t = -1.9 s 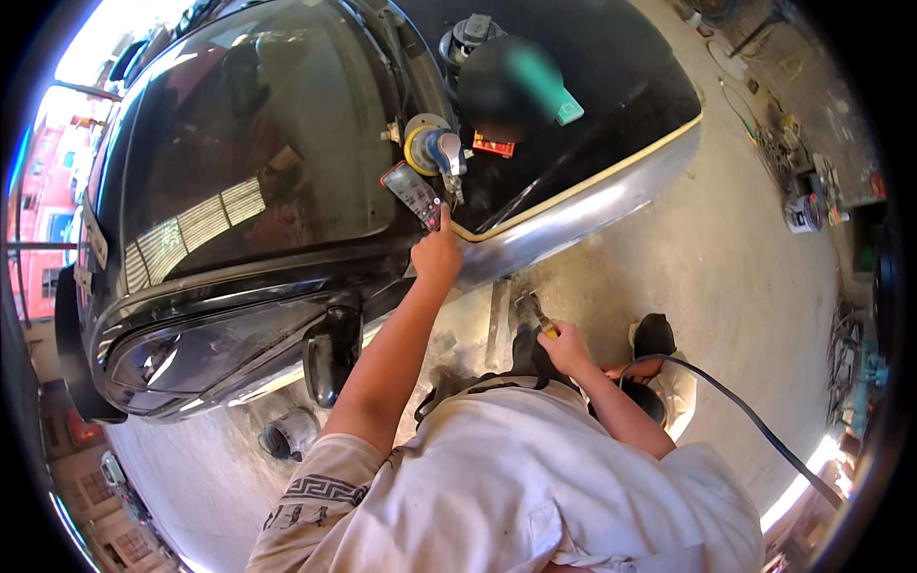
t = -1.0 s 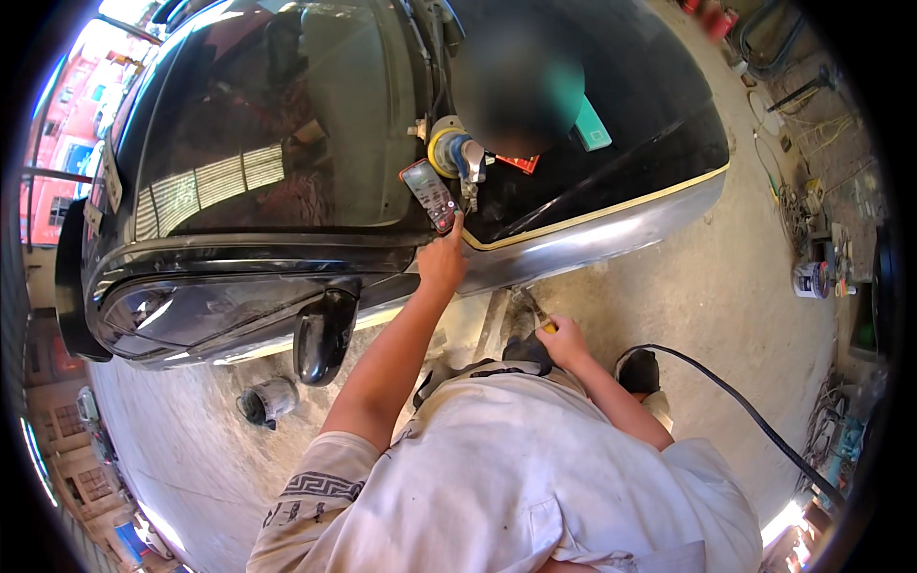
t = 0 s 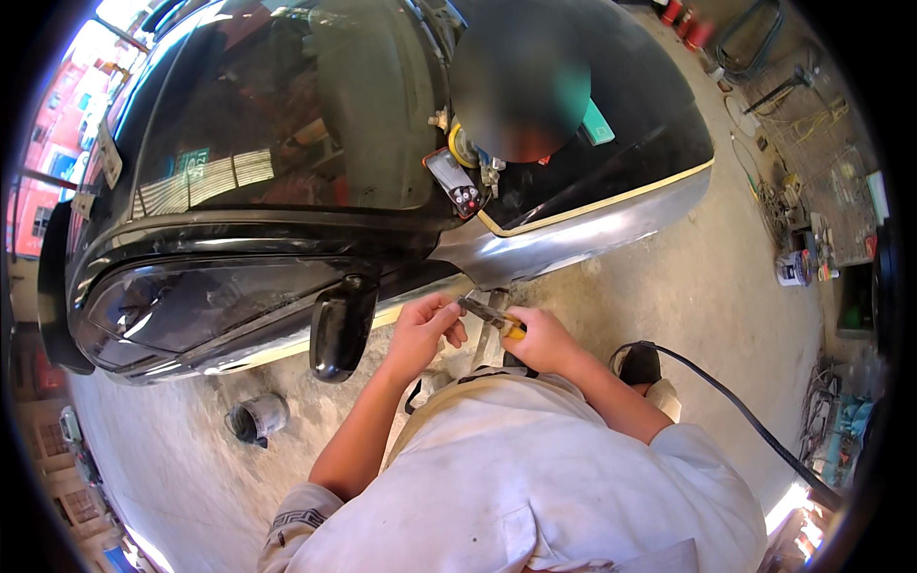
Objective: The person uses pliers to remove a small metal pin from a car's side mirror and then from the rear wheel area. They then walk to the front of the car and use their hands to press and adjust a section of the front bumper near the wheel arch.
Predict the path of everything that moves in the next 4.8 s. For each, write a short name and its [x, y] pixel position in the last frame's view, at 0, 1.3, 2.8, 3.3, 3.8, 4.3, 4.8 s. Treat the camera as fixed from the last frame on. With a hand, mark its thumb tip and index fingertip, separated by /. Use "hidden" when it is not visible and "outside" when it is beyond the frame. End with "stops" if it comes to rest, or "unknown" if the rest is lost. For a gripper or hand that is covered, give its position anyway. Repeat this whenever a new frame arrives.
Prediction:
yellow and green handled pliers: [500, 322] [414, 414] [425, 391] [413, 356] [415, 337] [420, 291] [422, 231]
left hand: [456, 306]/[463, 315] [351, 405]/[359, 413] [375, 382]/[380, 397] [369, 340]/[375, 361] [356, 313]/[382, 347] [383, 272]/[391, 296] [388, 216]/[396, 243]
right hand: [504, 339]/[509, 328] [408, 427]/[414, 404] [433, 408]/[444, 390] [429, 371]/[436, 354] [437, 346]/[441, 335] [445, 295]/[446, 285] [457, 237]/[456, 228]

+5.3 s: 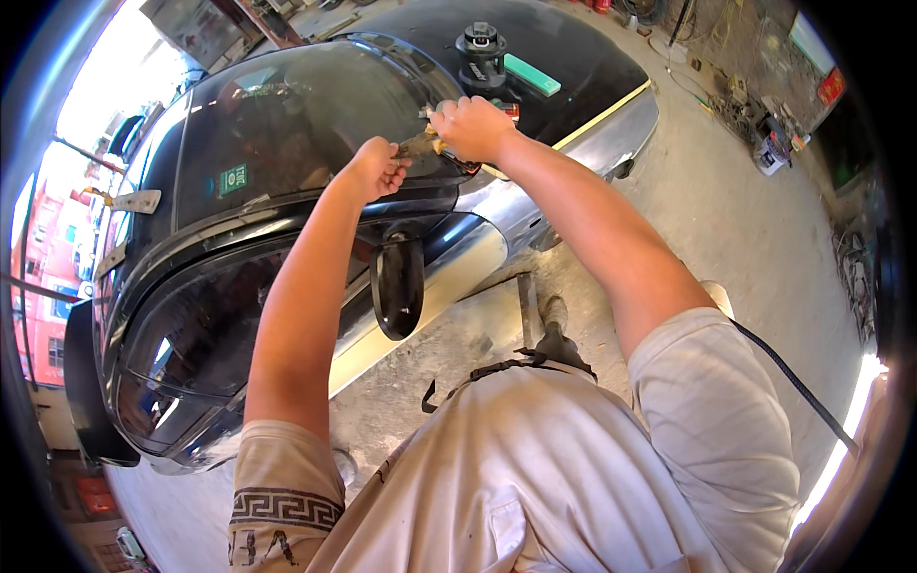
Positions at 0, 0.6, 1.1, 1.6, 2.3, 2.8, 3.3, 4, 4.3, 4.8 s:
yellow and green handled pliers: [427, 143] [472, 212] [474, 270] [480, 289] [482, 277] [478, 282] [470, 293] [469, 311] [479, 308] [481, 306]
small bent metal pin: hidden hidden hidden [422, 260] [399, 276] [406, 276] [411, 276] [417, 288] [426, 287] [431, 284]
left hand: [393, 146]/[406, 163] [400, 191]/[400, 188] [426, 258]/[427, 257] [411, 268]/[422, 274] [368, 259]/[384, 279] [378, 254]/[400, 276] [359, 263]/[403, 254] [373, 283]/[445, 294] [372, 281]/[454, 292] [381, 272]/[458, 295]
right hand: [450, 132]/[451, 122] [475, 234]/[481, 229] [477, 293]/[486, 289] [479, 310]/[487, 298] [489, 295]/[476, 245] [482, 302]/[473, 260] [469, 318]/[472, 304] [474, 333]/[469, 314] [482, 331]/[478, 316] [487, 332]/[479, 321]

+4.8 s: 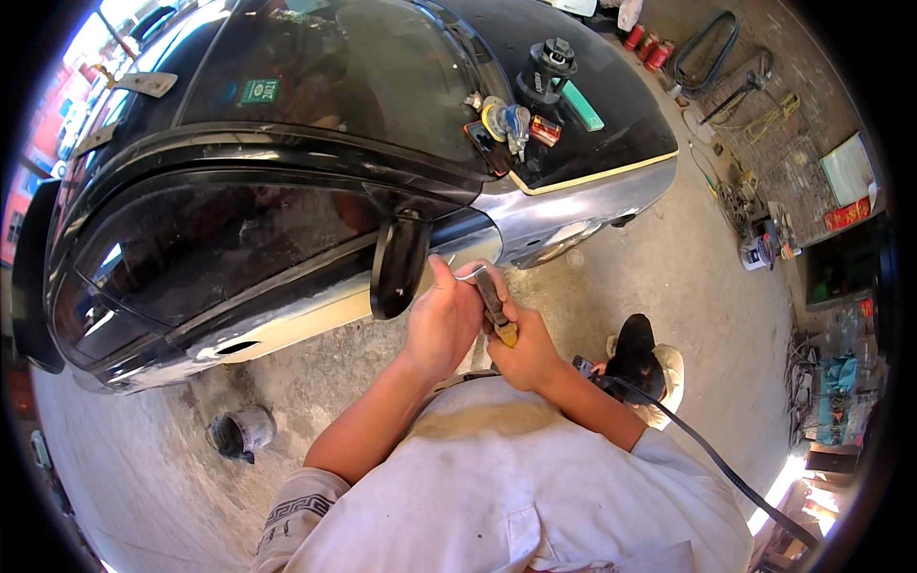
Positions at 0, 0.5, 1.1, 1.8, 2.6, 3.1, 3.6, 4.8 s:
yellow and green handled pliers: [496, 312] [497, 311] [499, 315] [521, 321] [504, 315] [531, 290] [524, 294] [492, 313]
small bent metal pin: [463, 276] [463, 275] [465, 272] [478, 306] [441, 287] [469, 298] [492, 308] [429, 274]
left hand: [428, 250]/[498, 299] [429, 250]/[501, 294] [433, 252]/[499, 289] [465, 270]/[465, 318] [433, 252]/[426, 299] [485, 288]/[469, 320] [485, 293]/[466, 319] [407, 267]/[417, 272]
right hand: [494, 340]/[489, 327] [492, 345]/[484, 335] [495, 352]/[487, 349] [525, 335]/[523, 311] [512, 339]/[503, 318] [492, 308]/[494, 309] [484, 316]/[493, 318] [485, 334]/[487, 299]

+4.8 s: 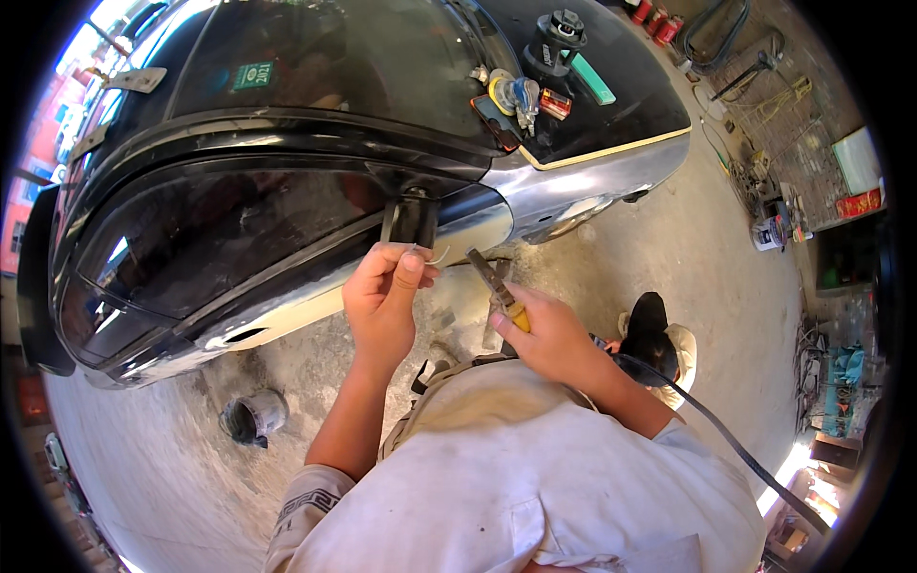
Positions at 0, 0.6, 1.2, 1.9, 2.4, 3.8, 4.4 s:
yellow and green handled pliers: [504, 297] [505, 307] [496, 341] [494, 344] [486, 346] [481, 363] [474, 347]
small bent metal pin: [437, 259] [399, 284] [418, 291] [415, 297] [411, 293] [385, 316] hidden
left hand: [413, 253]/[424, 257] [383, 282]/[399, 271] [401, 282]/[404, 272] [410, 290]/[413, 283] [412, 283]/[410, 278] [423, 312]/[406, 308] [422, 294]/[408, 292]
right hand: [497, 319]/[499, 281] [486, 328]/[489, 279] [504, 383]/[454, 361] [507, 384]/[474, 385] [504, 385]/[466, 391] [489, 394]/[482, 399] [480, 382]/[475, 385]

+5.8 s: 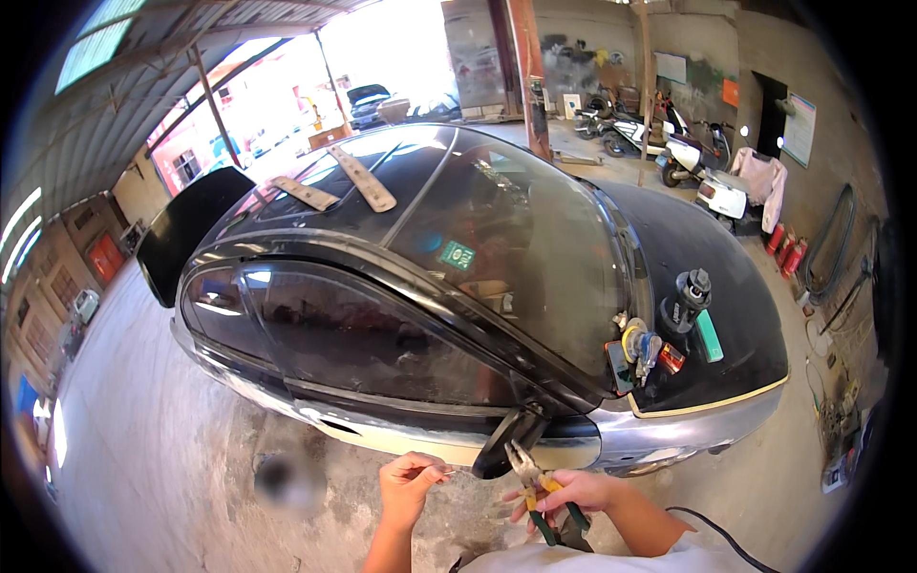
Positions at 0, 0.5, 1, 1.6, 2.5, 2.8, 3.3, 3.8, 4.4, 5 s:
yellow and green handled pliers: [536, 484] [389, 501] [283, 508] [185, 478] [121, 427] [112, 415] [118, 382] [140, 351] [172, 322] [212, 329]
small bent metal pin: [447, 470] [311, 534] [232, 555] [153, 520] [117, 445] [111, 429] [114, 396] [127, 355] [142, 320] [166, 277]
left hand: [440, 469]/[439, 468] [290, 501]/[299, 510] [218, 558]/[230, 559] [144, 528]/[152, 526] [117, 451]/[116, 455] [109, 424]/[110, 430] [115, 390]/[114, 395] [121, 364]/[120, 367] [141, 318]/[142, 319] [165, 275]/[165, 277]
right hand: [537, 507]/[508, 499] [388, 520]/[376, 507] [285, 521]/[283, 520] [188, 486]/[190, 488] [119, 443]/[123, 439] [110, 425]/[114, 423] [114, 392]/[118, 390] [137, 355]/[139, 355] [169, 326]/[171, 327] [207, 333]/[209, 336]

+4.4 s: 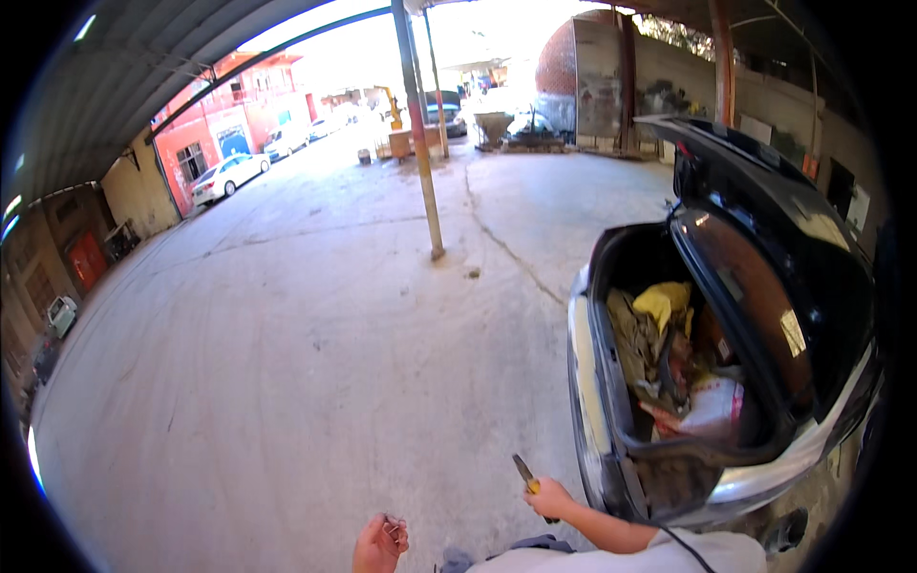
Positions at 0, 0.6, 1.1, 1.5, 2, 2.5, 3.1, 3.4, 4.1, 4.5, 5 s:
yellow and green handled pliers: [530, 481] [547, 448] [520, 338] [525, 353] [552, 290] [570, 264] [616, 256] [629, 269] [639, 287] stops
small bent metal pin: [393, 527] [393, 325] hidden hidden hidden [578, 189] [653, 230] [669, 258] [675, 259] stops
left hand: [378, 517]/[390, 523] [383, 318]/[388, 325] [408, 251]/[412, 256] [462, 202]/[462, 208] [520, 184]/[519, 189] [577, 187]/[577, 191] [651, 228]/[651, 231] [666, 256]/[668, 258] [674, 258]/[676, 260] stops
right hand: [523, 498]/[529, 496] [544, 462]/[549, 464] [517, 344]/[520, 349] [518, 354]/[520, 362] [544, 290]/[544, 297] [566, 261]/[567, 266] [613, 251]/[613, 257] [626, 265]/[627, 269] [633, 286]/[635, 289] stops

